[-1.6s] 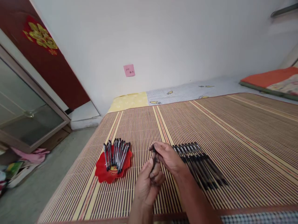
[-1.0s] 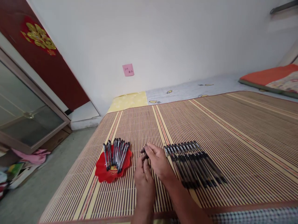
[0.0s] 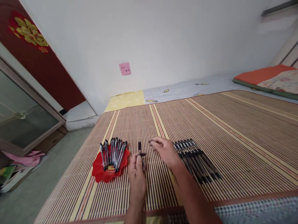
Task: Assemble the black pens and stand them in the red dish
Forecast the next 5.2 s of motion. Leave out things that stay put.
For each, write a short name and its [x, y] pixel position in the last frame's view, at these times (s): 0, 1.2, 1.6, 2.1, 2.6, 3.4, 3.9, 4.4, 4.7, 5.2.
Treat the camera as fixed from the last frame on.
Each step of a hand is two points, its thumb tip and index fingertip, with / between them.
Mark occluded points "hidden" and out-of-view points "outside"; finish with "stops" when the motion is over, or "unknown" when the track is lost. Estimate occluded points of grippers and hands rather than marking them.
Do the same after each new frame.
black pen barrel: [140, 154] [145, 156] [146, 156] [151, 158] [154, 158] [155, 160] [155, 159] [156, 161] [155, 165] [153, 165]
pen refill with tip: [150, 144] [152, 151] [156, 149] [164, 143] [169, 135] [171, 136] [171, 136] [163, 144] [158, 149] [154, 152]
left hand: [140, 156]/[143, 156] [154, 159]/[151, 159] [155, 160]/[153, 159] [151, 157]/[155, 159] [154, 158]/[158, 159] [156, 159]/[158, 158] [156, 159]/[158, 157] [156, 159]/[159, 160] [155, 158]/[157, 159] [153, 158]/[155, 159]
right hand: [151, 144]/[148, 147] [153, 145]/[154, 146] [156, 140]/[154, 141] [168, 133]/[167, 133] [177, 127]/[176, 128] [180, 127]/[178, 127] [178, 128]/[176, 126] [168, 134]/[163, 131] [160, 140]/[156, 139] [159, 142]/[153, 139]

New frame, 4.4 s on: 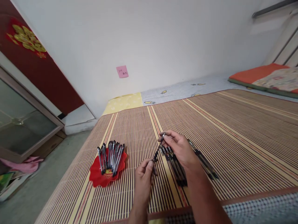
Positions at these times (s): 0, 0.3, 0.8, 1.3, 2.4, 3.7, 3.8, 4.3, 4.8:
black pen barrel: [153, 163] [152, 167] [150, 167] [149, 167] [152, 167] [153, 166] [152, 166] [151, 166] [146, 164]
pen refill with tip: [159, 146] [155, 151] [151, 154] [151, 155] [153, 155] [154, 154] [153, 155] [152, 156] [144, 154]
left hand: [153, 161]/[156, 162] [151, 160]/[155, 161] [149, 160]/[152, 161] [150, 160]/[152, 160] [152, 161]/[155, 161] [152, 161]/[153, 160] [152, 161]/[152, 160] [153, 161]/[151, 159] [146, 158]/[145, 159]
right hand: [163, 135]/[159, 133] [156, 142]/[152, 141] [155, 144]/[150, 141] [156, 141]/[150, 142] [154, 143]/[152, 145] [153, 145]/[151, 148] [152, 147]/[151, 148] [153, 144]/[153, 147] [163, 150]/[161, 152]

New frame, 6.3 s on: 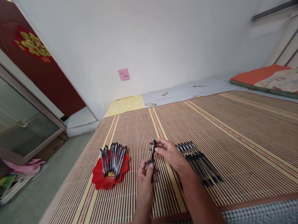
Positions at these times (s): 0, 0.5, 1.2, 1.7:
black pen barrel: [152, 165] [152, 166] [147, 166] [106, 158]
clear and black pen cap: [154, 146] [151, 151] [144, 153] [105, 147]
left hand: [153, 162]/[153, 162] [153, 164]/[151, 160] [146, 164]/[144, 164] [108, 156]/[107, 156]
right hand: [155, 149]/[152, 144] [153, 156]/[148, 152] [153, 149]/[150, 148] [156, 145]/[154, 146]

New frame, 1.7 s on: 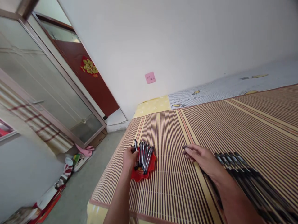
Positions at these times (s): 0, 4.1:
black pen barrel: [136, 152] [131, 160]
clear and black pen cap: [136, 143] [129, 152]
left hand: [138, 151]/[137, 151] outside
right hand: [185, 148]/[182, 148] outside

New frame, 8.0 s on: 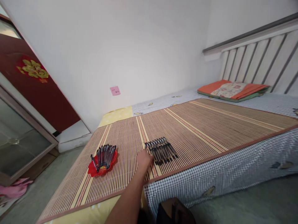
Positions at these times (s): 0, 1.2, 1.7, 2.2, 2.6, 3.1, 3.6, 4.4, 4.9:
pen refill with tip: hidden [139, 154] [134, 157] [136, 181] [142, 197] [143, 213] [137, 202] [162, 140] [162, 140]
black pen barrel: hidden hidden hidden [149, 160] [149, 160] [149, 160] [149, 160] [149, 153] [144, 153]
left hand: [150, 156]/[147, 155] [141, 156]/[140, 157] [136, 160]/[135, 162] [138, 191]/[138, 186] [143, 214]/[143, 208] outside [138, 217]/[140, 215] [151, 155]/[150, 149] [147, 158]/[145, 151]

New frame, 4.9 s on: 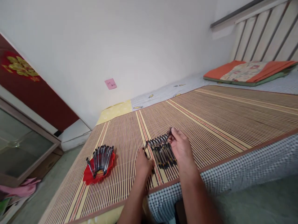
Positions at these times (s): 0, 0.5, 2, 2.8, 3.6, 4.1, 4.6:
pen refill with tip: [166, 141] [157, 141] [147, 140] [146, 141] [135, 152] [133, 152] [133, 152]
black pen barrel: [145, 154] [140, 156] [137, 159] [137, 159] [134, 164] [131, 164] [131, 164]
left hand: [149, 159]/[146, 151] [142, 158]/[142, 155] [138, 160]/[140, 156] [138, 160]/[140, 157] [135, 159]/[138, 155] [131, 157]/[134, 153] [132, 155]/[136, 150]
right hand: [171, 128]/[172, 131] [161, 132]/[164, 135] [152, 130]/[153, 130] [152, 131]/[151, 130] [137, 146]/[134, 146] [136, 147]/[132, 144] [130, 150]/[131, 154]

